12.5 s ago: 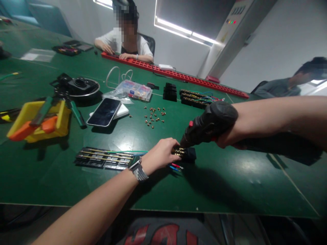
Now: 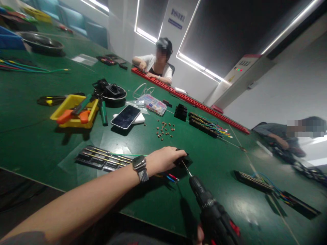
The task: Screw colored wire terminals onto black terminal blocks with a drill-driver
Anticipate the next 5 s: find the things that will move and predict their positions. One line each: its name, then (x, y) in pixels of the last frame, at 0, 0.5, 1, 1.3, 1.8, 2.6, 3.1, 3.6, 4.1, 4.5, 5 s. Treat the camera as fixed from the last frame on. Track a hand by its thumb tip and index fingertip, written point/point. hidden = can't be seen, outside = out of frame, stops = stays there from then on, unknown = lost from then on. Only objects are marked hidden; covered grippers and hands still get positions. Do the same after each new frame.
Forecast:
black and red cordless drill-driver: hidden hidden (244, 214) (224, 195) (223, 179) (228, 181) stops
black terminal block: (183, 160) (185, 161) (181, 164) (181, 165) (184, 167) (181, 165) (185, 162) (183, 163) (187, 159) stops
black strip with brass rails and colored wires: (109, 161) (111, 161) (110, 161) (110, 161) (111, 160) (123, 161) (123, 159) (123, 157) (139, 154) (150, 155) (143, 154)
left hand: (175, 161)/(186, 156) (176, 164)/(187, 156) (168, 160)/(181, 152) (170, 161)/(178, 159) (175, 168)/(179, 162) (168, 163)/(163, 162) (168, 162)/(168, 162) (165, 166)/(164, 166) (178, 181)/(173, 181) (193, 174)/(189, 178) (187, 169)/(184, 172)

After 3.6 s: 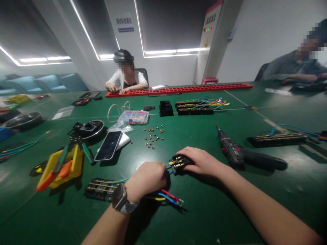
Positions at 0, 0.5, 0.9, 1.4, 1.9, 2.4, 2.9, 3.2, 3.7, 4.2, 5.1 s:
black terminal block: (180, 163) (184, 157) (184, 157) (185, 157) (185, 159) (184, 155) (183, 160) (181, 163) (179, 164) (179, 163) hidden
black strip with brass rails and colored wires: (111, 191) (120, 183) (124, 182) (125, 181) (122, 176) (124, 175) (123, 179) (121, 179) (116, 178) (115, 181) (117, 183)
left hand: (162, 176)/(162, 176) (176, 189)/(171, 190) (182, 177)/(185, 181) (182, 170)/(182, 174) (180, 167)/(178, 181) (181, 171)/(174, 186) (180, 167)/(178, 175) (175, 161)/(169, 172) (173, 165)/(169, 173) (172, 167)/(170, 172) (169, 170)/(169, 172)
right hand: (184, 167)/(177, 156) (186, 161)/(181, 150) (186, 161)/(181, 150) (186, 163)/(181, 151) (185, 168)/(179, 154) (183, 167)/(182, 170) (184, 169)/(179, 159) (184, 166)/(177, 157) (183, 168)/(177, 158) (180, 161)/(177, 154) (152, 151)/(150, 153)

